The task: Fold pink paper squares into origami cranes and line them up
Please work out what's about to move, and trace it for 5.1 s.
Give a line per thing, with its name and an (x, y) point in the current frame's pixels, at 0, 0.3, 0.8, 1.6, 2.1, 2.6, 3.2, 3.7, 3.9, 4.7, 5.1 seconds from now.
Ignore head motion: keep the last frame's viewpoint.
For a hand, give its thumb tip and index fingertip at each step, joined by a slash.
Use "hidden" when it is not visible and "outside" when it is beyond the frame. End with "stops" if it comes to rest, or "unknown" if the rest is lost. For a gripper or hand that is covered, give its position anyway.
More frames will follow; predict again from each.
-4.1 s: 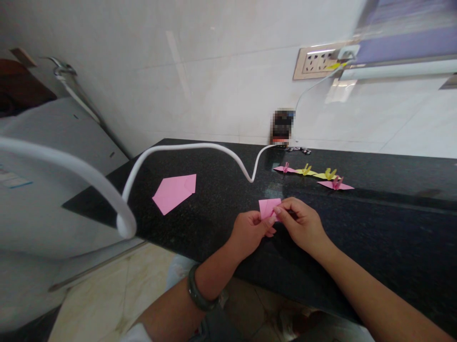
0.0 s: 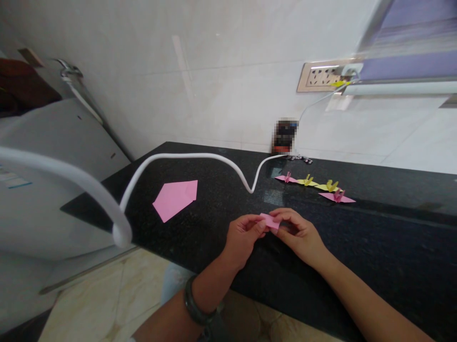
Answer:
left hand: (266, 223)/(266, 220) (270, 231)/(267, 223) (270, 230)/(270, 228) (266, 226)/(268, 220) (266, 226)/(271, 224) (266, 223)/(271, 229) (265, 223)/(268, 231) (264, 222)/(266, 230) (264, 222)/(268, 227) (270, 227)/(270, 226) (267, 227)/(266, 230)
right hand: (276, 230)/(274, 223) (278, 230)/(273, 226) (277, 226)/(275, 229) (270, 232)/(270, 238) (267, 235)/(267, 244) (268, 234)/(268, 243) (266, 233)/(271, 243) (266, 233)/(276, 224) (265, 235)/(269, 221) (268, 232)/(265, 234) (268, 232)/(265, 234)

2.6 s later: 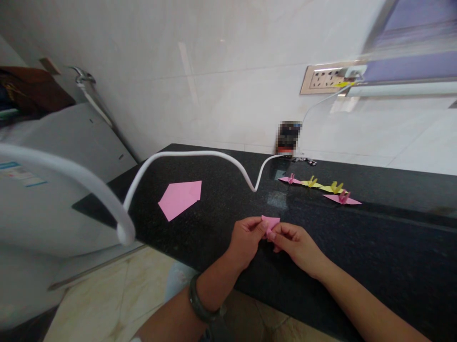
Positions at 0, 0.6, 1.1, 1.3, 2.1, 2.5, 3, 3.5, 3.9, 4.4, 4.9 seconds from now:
right hand: (271, 234)/(270, 242) (269, 233)/(274, 243) (269, 232)/(279, 224) (268, 235)/(271, 222) (271, 231)/(267, 233) (271, 232)/(267, 234) (269, 237)/(269, 241) (272, 230)/(270, 233) (273, 232)/(270, 235) (267, 239)/(269, 244) (279, 226)/(275, 223)

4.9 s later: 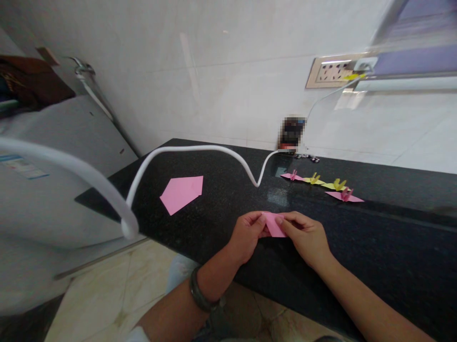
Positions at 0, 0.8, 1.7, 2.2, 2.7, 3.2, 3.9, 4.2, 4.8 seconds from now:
small folded pink origami paper: (274, 225) (274, 230) (273, 232) (273, 233) (273, 236) (271, 240) (271, 239) (267, 228) (270, 221)
left hand: (267, 215)/(275, 218) (269, 217)/(276, 225) (270, 220)/(274, 227) (269, 219)/(272, 227) (273, 223)/(269, 230) (269, 220)/(269, 232) (268, 219)/(265, 235) (261, 213)/(261, 227) (264, 214)/(265, 213)
right hand: (280, 221)/(276, 218) (284, 232)/(271, 228) (276, 229)/(277, 236) (277, 227)/(277, 239) (276, 230)/(279, 241) (272, 232)/(275, 243) (272, 230)/(276, 240) (275, 226)/(274, 232) (281, 225)/(276, 221)

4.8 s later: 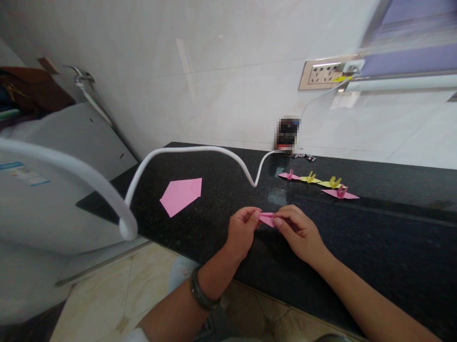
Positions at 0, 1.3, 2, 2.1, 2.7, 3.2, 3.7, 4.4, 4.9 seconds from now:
small folded pink origami paper: (267, 219) (270, 223) (271, 231) (271, 231) (271, 225) (271, 230) (273, 223) stops
left hand: (260, 213)/(263, 212) (269, 221)/(270, 218) (269, 224)/(267, 223) (269, 224)/(269, 221) (270, 223)/(272, 224) (270, 223)/(272, 229) (276, 228)/(277, 232) (266, 218)/(272, 221) (268, 220)/(272, 226)
right hand: (277, 223)/(272, 219) (274, 223)/(271, 218) (276, 224)/(273, 222) (278, 224)/(273, 223) (275, 224)/(272, 223) (274, 225)/(273, 232) (275, 220)/(274, 224) (284, 214)/(277, 207) (278, 222)/(275, 219)

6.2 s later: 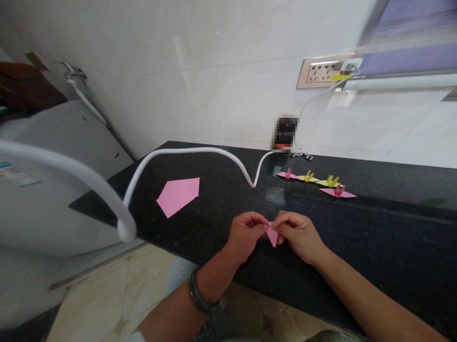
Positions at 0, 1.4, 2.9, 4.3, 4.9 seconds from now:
small folded pink origami paper: (272, 234) (268, 231) (267, 225) (267, 213) (269, 217)
left hand: (270, 227)/(268, 226) (266, 222)/(266, 226) (265, 218)/(268, 221) (266, 219)/(266, 213) (264, 215)/(270, 215)
right hand: (275, 226)/(273, 227) (270, 223)/(269, 229) (270, 227)/(268, 231) (275, 217)/(272, 214) (279, 216)/(274, 215)

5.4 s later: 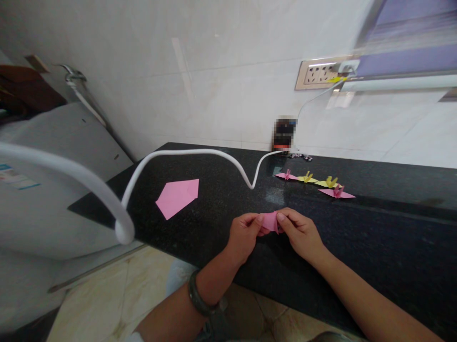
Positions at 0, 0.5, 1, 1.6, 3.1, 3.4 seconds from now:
left hand: (263, 216)/(269, 221) (263, 217)/(269, 222) (264, 217)/(269, 222) (264, 218)/(269, 223) (269, 223)/(274, 225) (269, 224)/(274, 224)

